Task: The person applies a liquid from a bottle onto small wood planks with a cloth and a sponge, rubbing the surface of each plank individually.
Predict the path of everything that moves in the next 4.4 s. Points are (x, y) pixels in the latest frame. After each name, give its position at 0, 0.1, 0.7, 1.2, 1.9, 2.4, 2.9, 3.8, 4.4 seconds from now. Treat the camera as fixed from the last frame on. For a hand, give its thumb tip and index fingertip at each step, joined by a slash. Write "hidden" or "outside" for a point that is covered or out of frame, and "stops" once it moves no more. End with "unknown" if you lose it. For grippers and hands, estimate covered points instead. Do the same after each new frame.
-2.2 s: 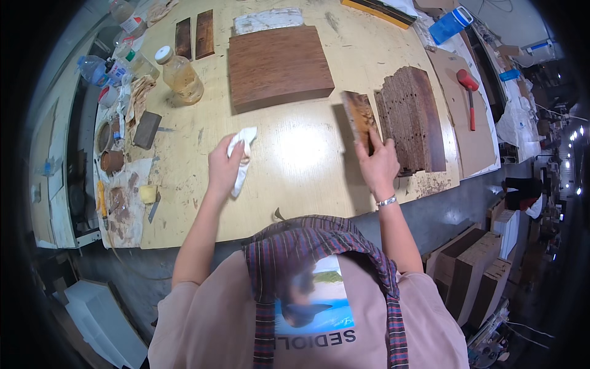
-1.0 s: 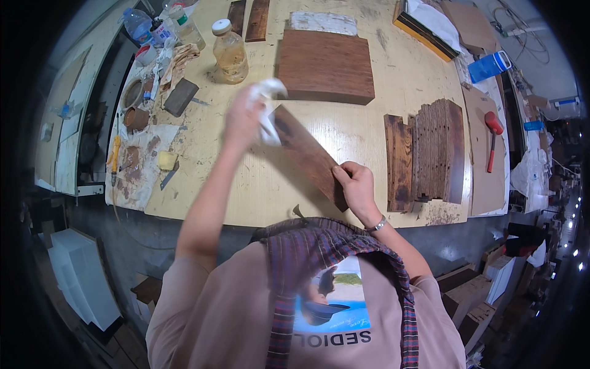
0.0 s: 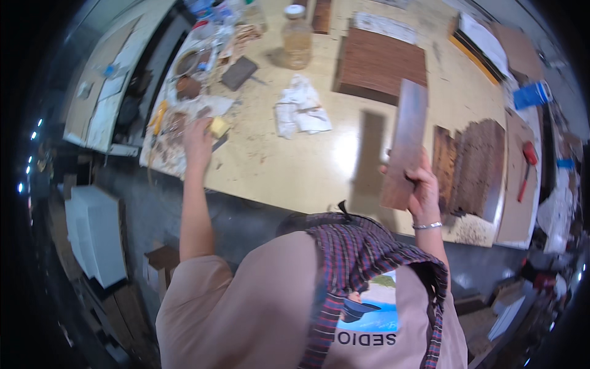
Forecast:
yellow sponge: (218, 127) (220, 133) (389, 121) (389, 133) (399, 175) (382, 88) (359, 86) (389, 87) (392, 135)
small brown wood plank: (405, 144) (403, 141) (397, 132) (442, 135) (421, 141) (391, 157) (407, 150) (401, 164) (419, 151)
left hand: (206, 136)/(212, 117) (210, 137)/(216, 120) (372, 138)/(379, 101) (382, 155)/(377, 122) (380, 190)/(394, 155) (375, 100)/(367, 69) (351, 95)/(341, 74) (380, 97)/(372, 75) (384, 146)/(379, 117)
right hand: (409, 172)/(409, 142) (402, 160)/(403, 137) (392, 142)/(395, 129) (432, 136)/(442, 124) (422, 135)/(415, 131) (388, 161)/(382, 154) (410, 151)/(402, 141) (405, 152)/(366, 157) (437, 142)/(408, 133)

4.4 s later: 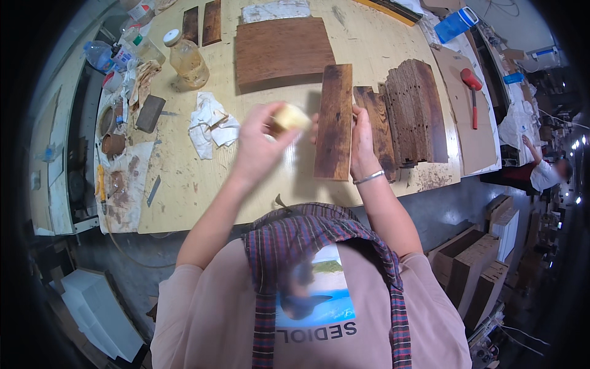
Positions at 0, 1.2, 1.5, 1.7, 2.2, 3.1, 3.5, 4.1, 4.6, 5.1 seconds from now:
yellow sponge: (289, 120) (249, 74) (252, 118) (237, 127) (208, 128) (271, 114) (273, 121) (244, 83) (306, 192) (308, 175)
small brown wood plank: (335, 122) (316, 155) (373, 111) (374, 117) (381, 129) stops
small brown wood plank: hidden hidden hidden hidden (282, 82) (292, 123) (309, 138) (316, 131) (339, 108) (358, 99)
left hand: (297, 130)/(284, 104) (257, 81)/(244, 62) (256, 123)/(248, 109) (239, 126)/(234, 116) (204, 127)/(204, 117) (284, 123)/(268, 99) (281, 130)/(269, 102) (251, 92)/(241, 70) (308, 203)/(312, 177) (304, 188)/(312, 160)
right hand: (358, 105)/(323, 106) (325, 130)/(299, 139) (363, 120)/(372, 109) (368, 126)/(376, 115) (313, 91)/(315, 75) (311, 130)/(309, 139) (330, 152)/(331, 162) (341, 152)/(340, 157) (345, 132)/(346, 132) (349, 119)/(363, 115)

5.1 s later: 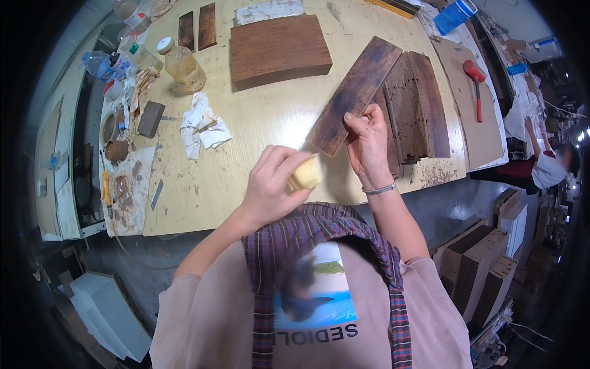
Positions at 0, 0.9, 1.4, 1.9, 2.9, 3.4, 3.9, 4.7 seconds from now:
yellow sponge: (305, 174) (310, 167) (247, 79) (279, 108) (264, 85) (332, 166) (301, 140) (219, 127)
small brown wood plank: (355, 96) (327, 114) (301, 139) (333, 118) (307, 144) (349, 105) (324, 126) (375, 115)
left hand: (302, 188)/(308, 159) (299, 175)/(319, 151) (253, 91)/(246, 64) (284, 123)/(279, 90) (265, 98)/(261, 70) (322, 174)/(336, 147) (299, 151)/(305, 119) (223, 128)/(216, 118)
right hand: (347, 116)/(360, 112) (332, 135)/(333, 109) (331, 169)/(322, 139) (349, 118)/(317, 123) (331, 144)/(300, 154) (366, 102)/(334, 99) (344, 117)/(316, 127) (376, 141)/(388, 127)

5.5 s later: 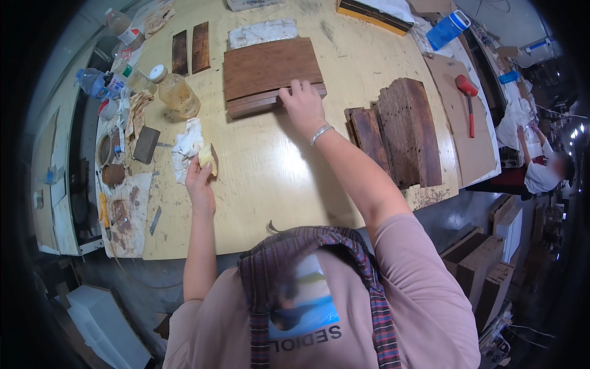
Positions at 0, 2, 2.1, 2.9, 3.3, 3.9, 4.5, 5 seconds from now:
yellow sponge: (208, 160) (312, 173) (331, 208) (332, 192) (245, 111) (319, 175) (274, 169) (270, 152)
small brown wood plank: (275, 101) (344, 139) (342, 136) (320, 148) (314, 176) (328, 139) (311, 157) (315, 175)
left hand: (208, 164)/(204, 152) (306, 185)/(311, 157) (316, 206)/(328, 181) (316, 192)/(327, 161) (255, 118)/(243, 94) (316, 191)/(318, 159) (277, 181)/(279, 149) (270, 166)/(267, 137)
right hand: (290, 102)/(287, 95) (342, 153)/(346, 147) (344, 146)/(348, 141) (335, 146)/(300, 157) (331, 175)/(290, 185) (345, 133)/(314, 134) (330, 140)/(301, 149) (331, 163)/(301, 176)

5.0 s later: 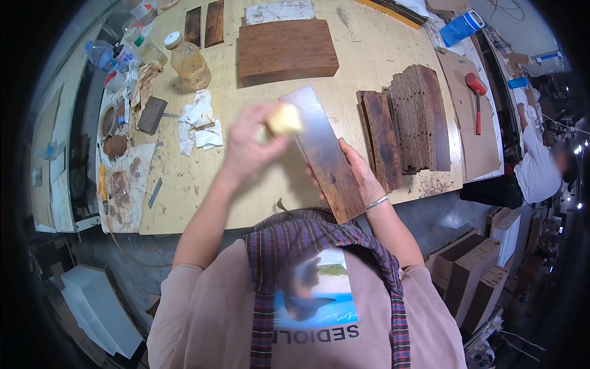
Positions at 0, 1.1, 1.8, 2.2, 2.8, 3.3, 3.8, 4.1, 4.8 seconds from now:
white stained cloth: (198, 123) (345, 208) (264, 166) (266, 166) (262, 163) (212, 87) (215, 151) (202, 152) (202, 152)
yellow sponge: (283, 121) (169, 119) (169, 119) (169, 119) (169, 119) (169, 119) (169, 119) (170, 119) (307, 165)
small brown wood plank: (323, 154) (360, 121) (382, 133) stops
small brown wood plank: hidden hidden hidden hidden (291, 83) (298, 140) (349, 125) (325, 133) (325, 106)
left hand: (281, 137)/(280, 107) (325, 201)/(346, 196) (246, 167)/(247, 153) (249, 171)/(250, 155) (247, 164)/(246, 147) (237, 89)/(246, 74) (200, 135)/(193, 122) (174, 117)/(165, 110) (306, 174)/(307, 145)
right hand: (342, 140)/(310, 152) (371, 115)/(357, 113) (310, 101)/(313, 62) (299, 83)/(295, 46) (309, 89)/(310, 84) (313, 147)/(315, 150) (360, 132)/(362, 136) (341, 141)/(338, 141) (330, 119)/(337, 113)

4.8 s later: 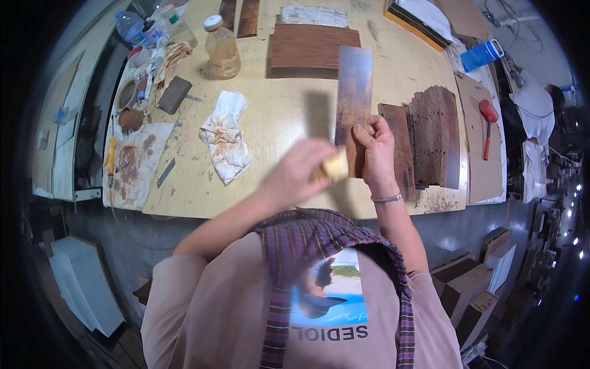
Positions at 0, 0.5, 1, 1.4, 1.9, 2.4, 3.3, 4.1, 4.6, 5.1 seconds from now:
yellow sponge: (333, 165) (333, 168) (326, 188) (320, 166) (275, 72) (296, 87) (297, 79) (344, 170) (202, 117) (166, 152)
small brown wood plank: (353, 113) (368, 120) (365, 105) (364, 114) (331, 153) (335, 154) (341, 160) (365, 126) (361, 138) (344, 127)
left hand: (327, 174)/(333, 147) (339, 177)/(334, 151) (324, 191)/(324, 170) (302, 167)/(314, 147) (282, 93)/(286, 69) (292, 99)/(291, 75) (298, 92)/(297, 68) (329, 171)/(349, 153) (206, 128)/(201, 109) (238, 124)/(239, 111)
right hand: (356, 126)/(362, 122) (371, 116)/(378, 108) (362, 108)/(370, 107) (362, 119)/(368, 115) (342, 167)/(337, 148) (345, 174)/(342, 154) (355, 152)/(317, 159) (382, 115)/(348, 117) (378, 126)/(346, 133) (362, 112)/(334, 124)

